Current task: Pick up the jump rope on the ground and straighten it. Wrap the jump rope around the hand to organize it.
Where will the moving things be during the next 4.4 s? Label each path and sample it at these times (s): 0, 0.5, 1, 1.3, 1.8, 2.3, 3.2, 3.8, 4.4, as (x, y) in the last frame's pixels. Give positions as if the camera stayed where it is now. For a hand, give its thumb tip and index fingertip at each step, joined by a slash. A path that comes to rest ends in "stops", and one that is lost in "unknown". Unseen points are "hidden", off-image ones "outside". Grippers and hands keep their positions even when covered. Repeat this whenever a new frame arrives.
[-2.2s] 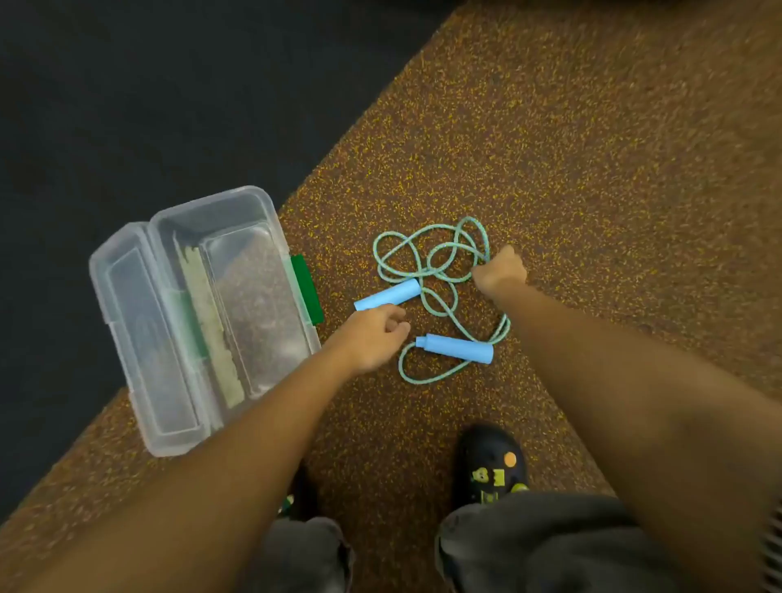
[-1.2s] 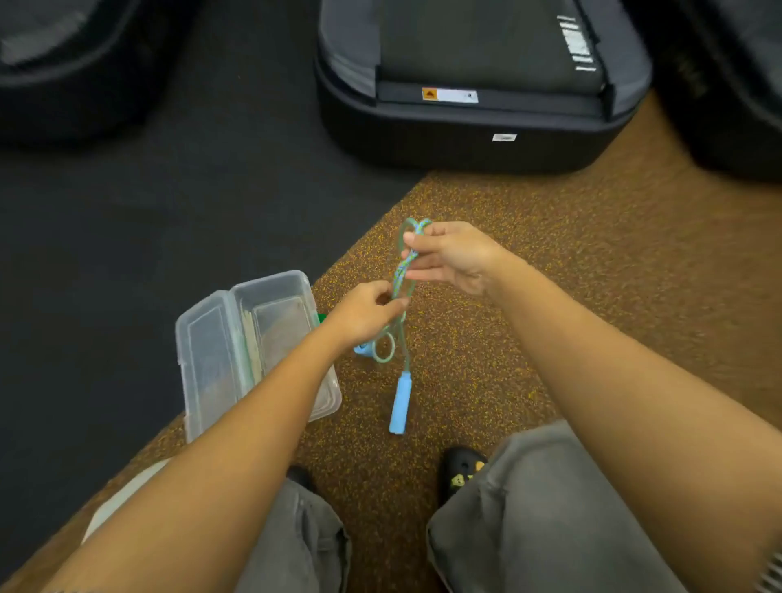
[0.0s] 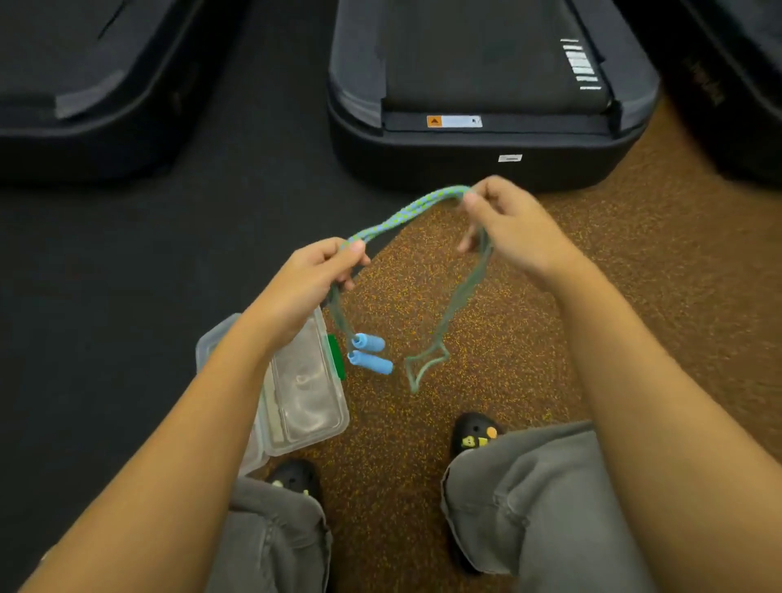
green jump rope with blue handles: (409, 214) (430, 191) (457, 211) (401, 253) (391, 339) (395, 327) (385, 313) (365, 314) (361, 305)
left hand: (363, 238)/(370, 263) (378, 299)/(364, 313) (358, 343)/(360, 347) (374, 321)/(384, 324) (382, 302)/(392, 301) (370, 283)/(382, 294) (352, 246)/(368, 288) (358, 240)/(358, 294) (318, 212)/(341, 243)
right hand: (464, 195)/(458, 213) (509, 114)/(497, 134) (576, 105)/(552, 122) (459, 215)/(459, 235) (391, 314)/(414, 282) (415, 325)/(426, 327) (363, 240)/(365, 251) (344, 253)/(349, 244) (358, 240)/(380, 282)

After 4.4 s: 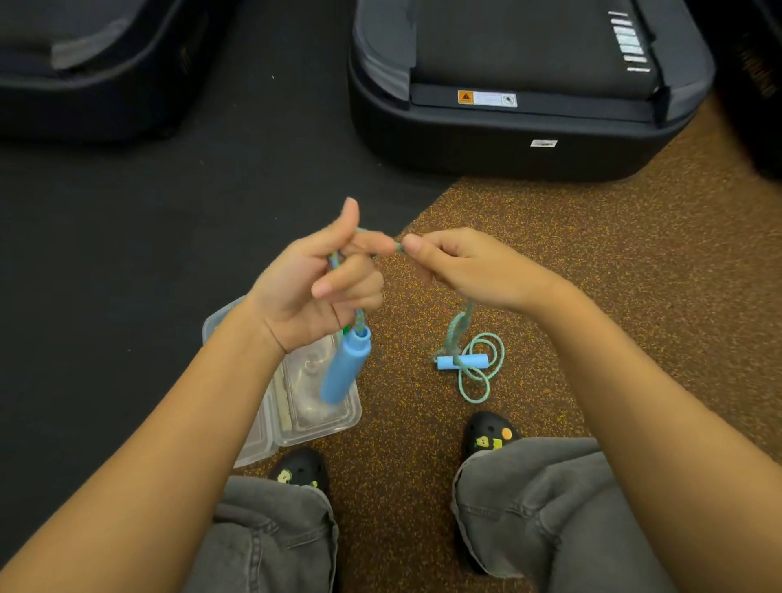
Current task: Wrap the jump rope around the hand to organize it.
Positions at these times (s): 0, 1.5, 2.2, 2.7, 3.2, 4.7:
green jump rope with blue handles: (403, 312) (402, 313) (368, 289) (407, 297) (399, 293) (417, 292)
left hand: (361, 204)/(394, 245) (409, 234)/(394, 305) (362, 218)/(391, 215) (399, 227)/(382, 307) (404, 220)/(356, 287) (439, 272)/(440, 327)
right hand: (400, 236)/(421, 284) (375, 263)/(408, 272) (370, 297)/(380, 300) (383, 282)/(404, 270) (396, 235)/(413, 271) (406, 223)/(436, 249)

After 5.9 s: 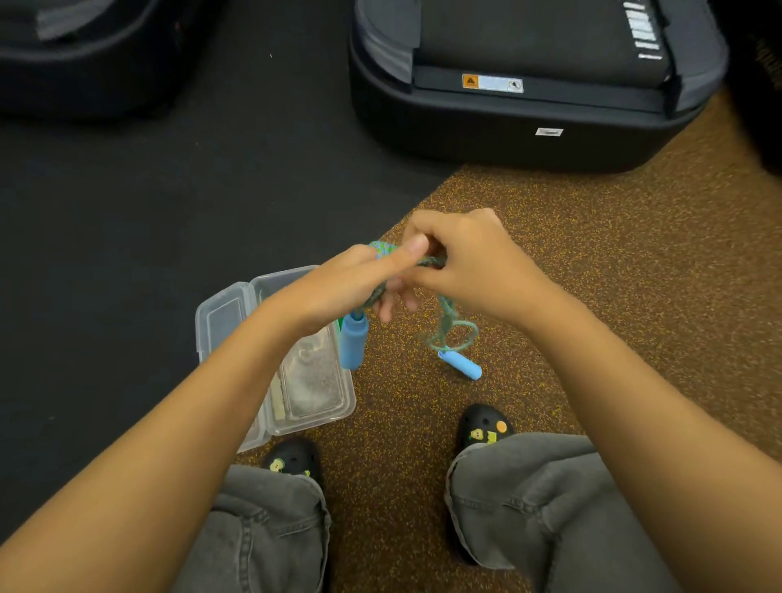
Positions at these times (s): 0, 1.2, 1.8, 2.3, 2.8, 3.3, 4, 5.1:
green jump rope with blue handles: (391, 281) (404, 249) (362, 218) (369, 270) (394, 295) (363, 257) (393, 264) (370, 258)
left hand: (430, 238)/(413, 306) (345, 181)/(362, 214) (209, 101)/(230, 125) (380, 187)/(401, 221) (427, 221)/(412, 283) (356, 184)/(388, 170) (443, 258)/(415, 281) (372, 198)/(361, 232)
right hand: (391, 274)/(408, 259) (474, 235)/(468, 253) (527, 318)/(536, 346) (396, 258)/(384, 215) (404, 223)/(419, 265) (377, 293)/(396, 302) (417, 255)/(411, 251) (438, 238)/(422, 216)

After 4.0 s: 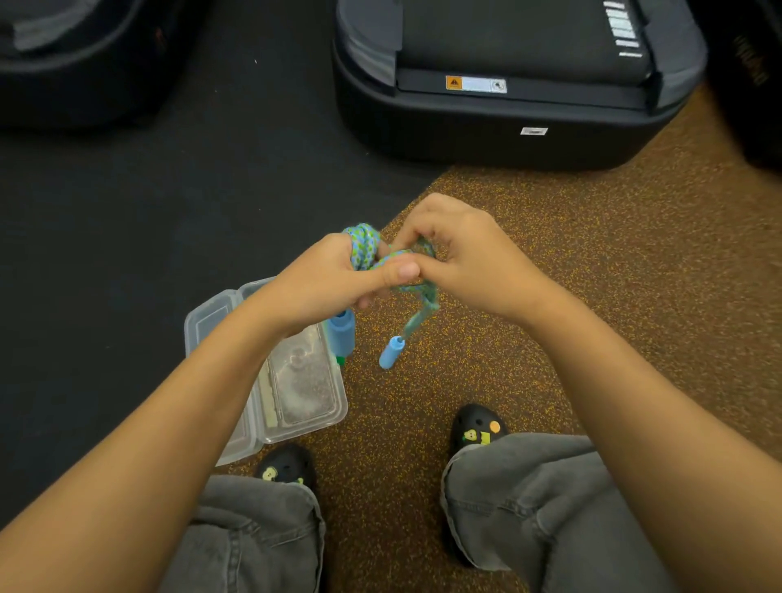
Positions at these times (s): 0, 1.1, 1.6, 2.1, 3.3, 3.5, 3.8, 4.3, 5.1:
green jump rope with blue handles: (373, 269) (349, 264) (367, 246) (366, 214) (353, 258) (350, 255) (369, 263) (384, 256) (388, 253)
left hand: (421, 262)/(395, 286) (349, 203)/(339, 238) (346, 204)/(336, 236) (209, 139)/(207, 168) (353, 158)/(343, 209) (346, 155)/(335, 203) (337, 179)/(346, 214) (409, 280)/(385, 286) (387, 261)/(373, 269)
right hand: (397, 259)/(391, 255) (418, 241)/(402, 220) (449, 215)/(452, 223) (550, 269)/(559, 275) (416, 283)/(400, 270) (384, 304)/(369, 255) (386, 275)/(386, 277) (414, 229)/(405, 234) (460, 226)/(447, 223)

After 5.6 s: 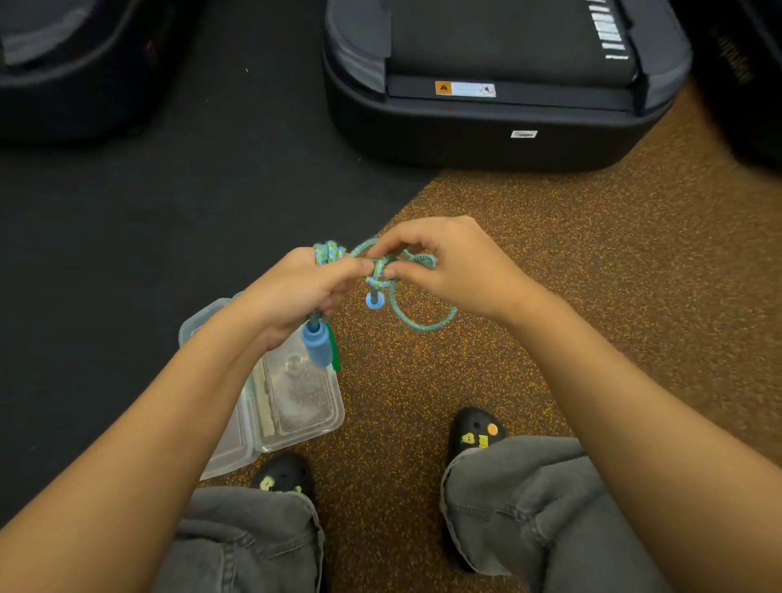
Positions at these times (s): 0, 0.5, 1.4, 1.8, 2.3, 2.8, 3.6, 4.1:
green jump rope with blue handles: (373, 271) (389, 258) (398, 281) (369, 280) (376, 271) (379, 271) (389, 260) (391, 264)
left hand: (372, 266)/(342, 277) (360, 274)/(325, 281) (417, 309)/(420, 307) (398, 290)/(381, 293) (387, 257)/(388, 278) (374, 251)/(383, 266) (397, 234)/(393, 274) (406, 238)/(411, 264)
right hand: (382, 269)/(371, 255) (540, 208)/(540, 172) (491, 190)/(487, 161) (407, 261)/(376, 248) (400, 235)/(397, 233) (413, 213)/(408, 210) (427, 193)/(424, 195) (412, 192)/(412, 192)

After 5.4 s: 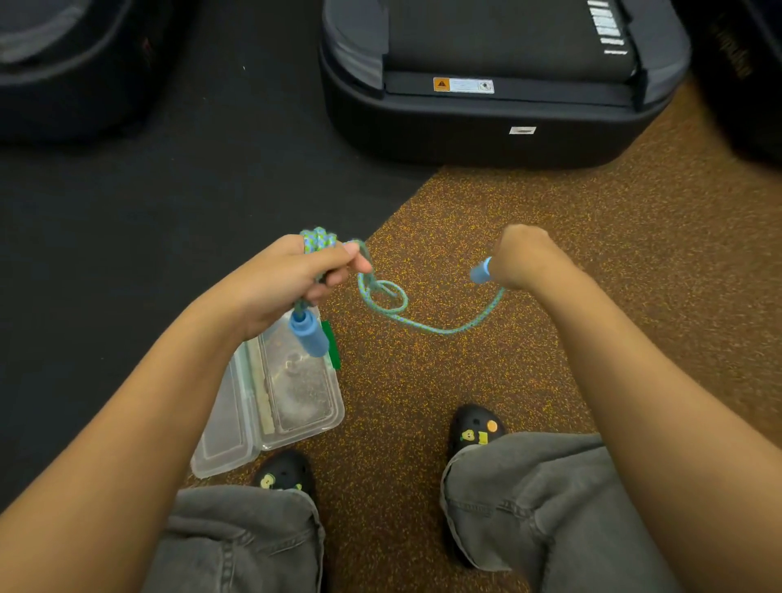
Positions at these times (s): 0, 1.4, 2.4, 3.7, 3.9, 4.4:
green jump rope with blue handles: (360, 281) (334, 263) (364, 270) (337, 275) (347, 276) (346, 272)
left hand: (358, 244)/(373, 271) (355, 218)/(383, 202) (395, 248)/(393, 304) (375, 249)/(385, 278) (381, 247)/(391, 280) (358, 212)/(416, 213)
right hand: (502, 258)/(506, 255) (361, 285)/(365, 282) (384, 268)/(393, 247) (399, 260)/(383, 218) (378, 257)/(357, 235) (367, 237)/(380, 273)

